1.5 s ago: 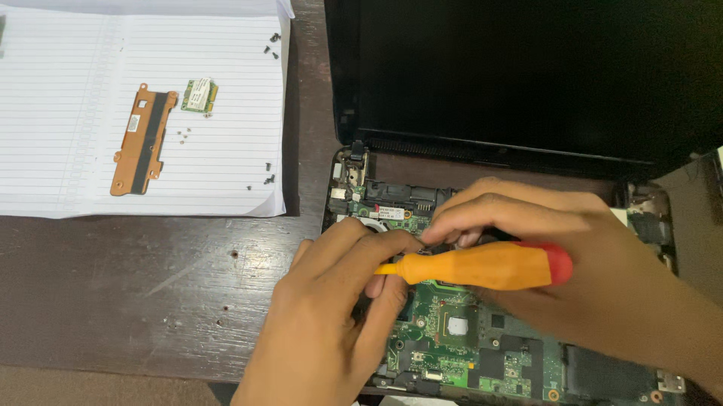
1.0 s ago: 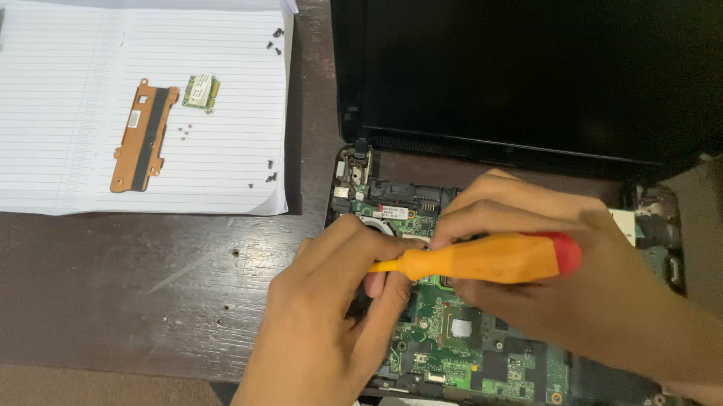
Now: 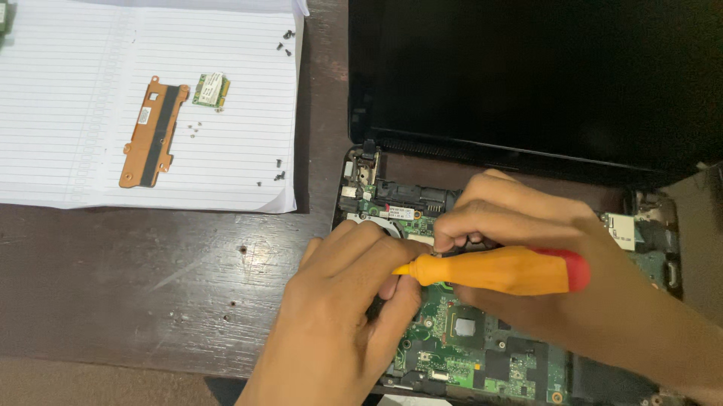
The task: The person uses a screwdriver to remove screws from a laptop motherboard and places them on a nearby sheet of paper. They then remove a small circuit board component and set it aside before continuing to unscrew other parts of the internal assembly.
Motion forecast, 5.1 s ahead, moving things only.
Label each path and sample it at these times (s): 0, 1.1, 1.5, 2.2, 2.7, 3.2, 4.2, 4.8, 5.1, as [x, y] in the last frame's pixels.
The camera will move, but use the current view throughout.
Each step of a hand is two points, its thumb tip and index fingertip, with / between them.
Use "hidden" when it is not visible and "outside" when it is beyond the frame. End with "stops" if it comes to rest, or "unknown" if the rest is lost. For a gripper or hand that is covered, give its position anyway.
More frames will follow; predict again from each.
yellow screwdriver with red cap: [480, 270] [486, 277] [488, 280] [485, 263] [492, 277] [487, 268] [455, 228] [440, 232] [439, 230]
left hand: [411, 276]/[423, 273] [411, 276]/[433, 263] [410, 279]/[435, 251] [407, 271]/[431, 249] [407, 274]/[432, 255] [407, 276]/[434, 255] [391, 264]/[395, 260] [374, 268]/[387, 255] [371, 267]/[387, 252]
right hand: [448, 273]/[433, 252] [439, 288]/[444, 260] [436, 282]/[436, 254] [452, 277]/[431, 243] [447, 275]/[435, 255] [447, 278]/[432, 255] [481, 256]/[492, 208] [487, 242]/[506, 255] [470, 250]/[467, 243]

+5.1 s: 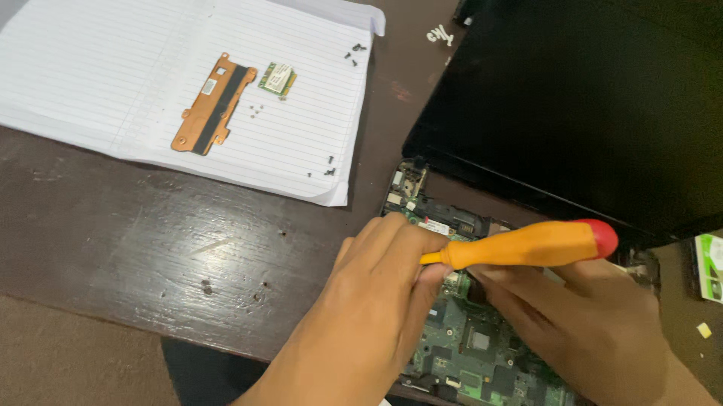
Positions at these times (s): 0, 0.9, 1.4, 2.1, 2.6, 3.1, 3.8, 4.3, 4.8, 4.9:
yellow screwdriver with red cap: [508, 247] [509, 255] [509, 259] [508, 259] [510, 263] [517, 255] [697, 216] [640, 244] [628, 182] [591, 179]
black display cable with silver connector: hidden hidden [498, 298] [482, 292] [480, 294] [480, 294] [488, 290] stops
left hand: [440, 270]/[449, 259] [443, 275]/[449, 266] [447, 278]/[452, 265] [447, 276]/[454, 260] [449, 279]/[454, 265] [457, 283]/[463, 256] [437, 280]/[438, 212] [426, 295]/[439, 266] [410, 287]/[430, 241] [410, 289]/[429, 252]
right hand: [494, 274]/[494, 268] [524, 303]/[522, 272] [521, 302]/[518, 254] [542, 320]/[506, 300] [524, 328]/[489, 295] [516, 324]/[492, 287] [701, 227]/[684, 185] [646, 252]/[586, 225] [634, 170]/[592, 184] [582, 203]/[547, 169]

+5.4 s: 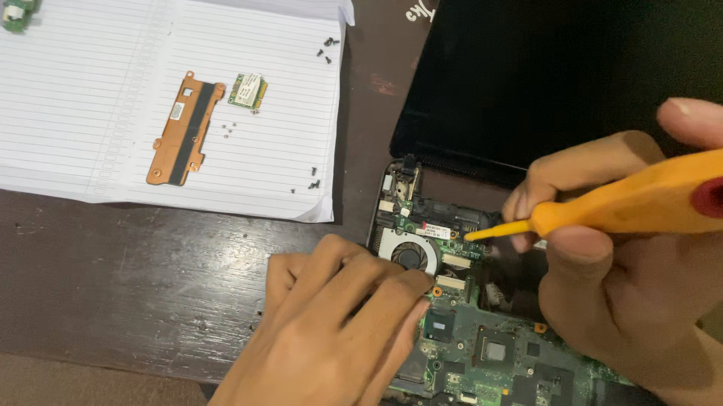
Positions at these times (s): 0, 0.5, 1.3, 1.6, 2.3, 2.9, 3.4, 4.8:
yellow screwdriver with red cap: [604, 209] [541, 263] [524, 266] [516, 274] [506, 285] [466, 315] [486, 277] [486, 268]
left hand: [420, 301]/[425, 297] [428, 366]/[430, 337] [385, 290]/[407, 282] [334, 293]/[421, 257] [447, 291]/[499, 269] [487, 399]/[515, 229] [477, 342]/[515, 191] [453, 340]/[490, 198]
right hand: [566, 225]/[637, 122] [495, 300]/[534, 160] [461, 303]/[503, 215] [461, 314]/[586, 156] [494, 371]/[543, 203] [470, 365]/[524, 324] [493, 288]/[549, 226] [499, 303]/[567, 129]

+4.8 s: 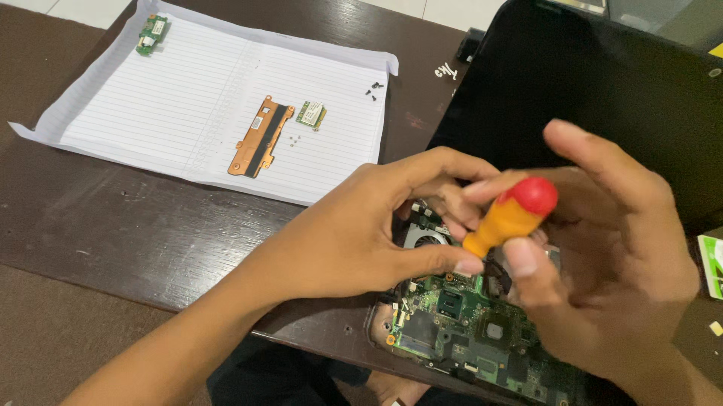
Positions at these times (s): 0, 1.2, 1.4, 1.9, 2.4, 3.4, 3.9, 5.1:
yellow screwdriver with red cap: [503, 221] [524, 214] [547, 209] [573, 206] [601, 191] [568, 196] [572, 202] [537, 182]
left hand: [480, 269]/[506, 179] [433, 285]/[463, 257] [442, 293]/[462, 261] [456, 285]/[456, 273] [381, 183]/[382, 185] [332, 149]/[328, 157] [334, 136]/[332, 143] [377, 172]/[393, 169]
right hand: [511, 245]/[553, 137] [510, 221]/[527, 147] [539, 216]/[556, 133] [568, 209]/[593, 123] [604, 183]/[634, 107] [569, 195]/[592, 119] [567, 203]/[591, 129] [525, 191]/[561, 126]

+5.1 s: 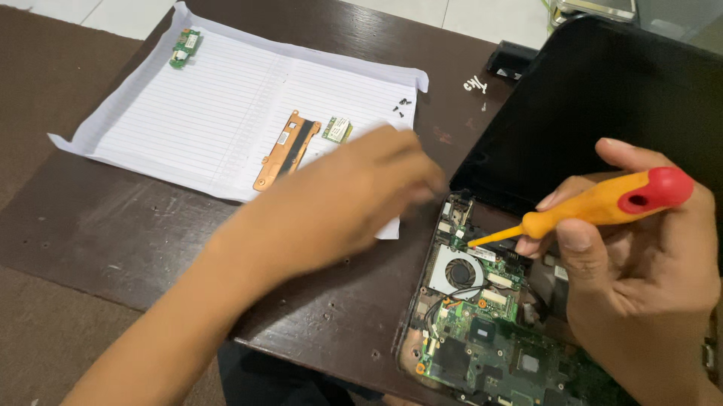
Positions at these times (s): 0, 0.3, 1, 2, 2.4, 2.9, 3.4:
yellow screwdriver with red cap: [582, 211] [564, 214] [549, 218] [527, 209] [516, 212] [505, 207] [526, 199]
left hand: [409, 194]/[425, 191] [449, 239]/[446, 236] [445, 246]/[447, 247] [534, 238]/[612, 159] [554, 188]/[609, 190] [568, 211]/[533, 164] [555, 229]/[594, 154]
right hand: [569, 220]/[609, 152] [553, 227]/[593, 155] [537, 235]/[577, 152] [520, 239]/[589, 185] [517, 232]/[557, 193] [523, 220]/[573, 159] [508, 221]/[563, 160]

